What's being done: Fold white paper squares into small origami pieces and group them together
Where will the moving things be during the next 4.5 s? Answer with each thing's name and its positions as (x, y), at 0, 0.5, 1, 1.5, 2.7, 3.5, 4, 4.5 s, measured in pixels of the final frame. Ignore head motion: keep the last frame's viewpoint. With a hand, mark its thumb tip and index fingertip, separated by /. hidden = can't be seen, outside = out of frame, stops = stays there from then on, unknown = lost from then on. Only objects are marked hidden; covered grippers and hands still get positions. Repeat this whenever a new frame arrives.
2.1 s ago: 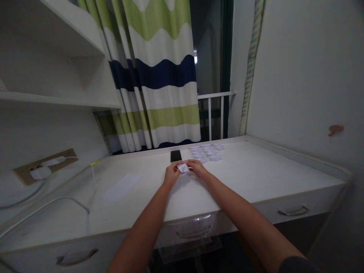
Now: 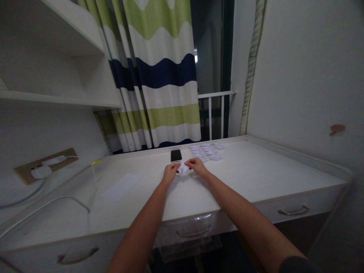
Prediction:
left hand: (181, 163)/(182, 167) (180, 163)/(180, 166) (182, 165)/(181, 164) (181, 167)/(181, 163) (180, 169)/(178, 160) (180, 167)/(179, 166) (180, 170)/(182, 166) (182, 168)/(182, 165)

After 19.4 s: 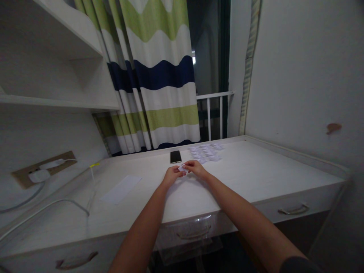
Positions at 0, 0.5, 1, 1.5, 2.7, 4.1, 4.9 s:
left hand: (187, 173)/(185, 171) (189, 172)/(185, 175) (188, 173)/(186, 176) (189, 173)/(187, 176) (185, 169)/(183, 169) (179, 163)/(178, 165) (180, 165)/(180, 166)
right hand: (183, 167)/(182, 168) (183, 167)/(185, 169) (182, 170)/(186, 171) (183, 167)/(186, 171) (184, 168)/(184, 169) (185, 163)/(186, 164) (187, 159)/(189, 161)

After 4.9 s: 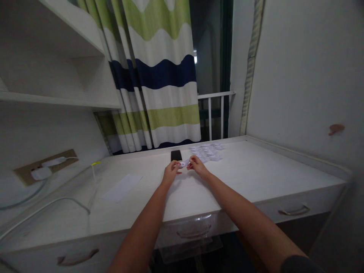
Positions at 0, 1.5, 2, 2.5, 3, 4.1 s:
left hand: (181, 164)/(180, 165) (182, 169)/(183, 169) (182, 168)/(183, 168) (182, 168)/(181, 165) (182, 169)/(181, 165) (184, 171)/(184, 172)
right hand: (188, 159)/(190, 160) (185, 169)/(184, 168) (185, 168)/(183, 168) (184, 168)/(183, 168) (185, 170)/(184, 167) (185, 171)/(186, 172)

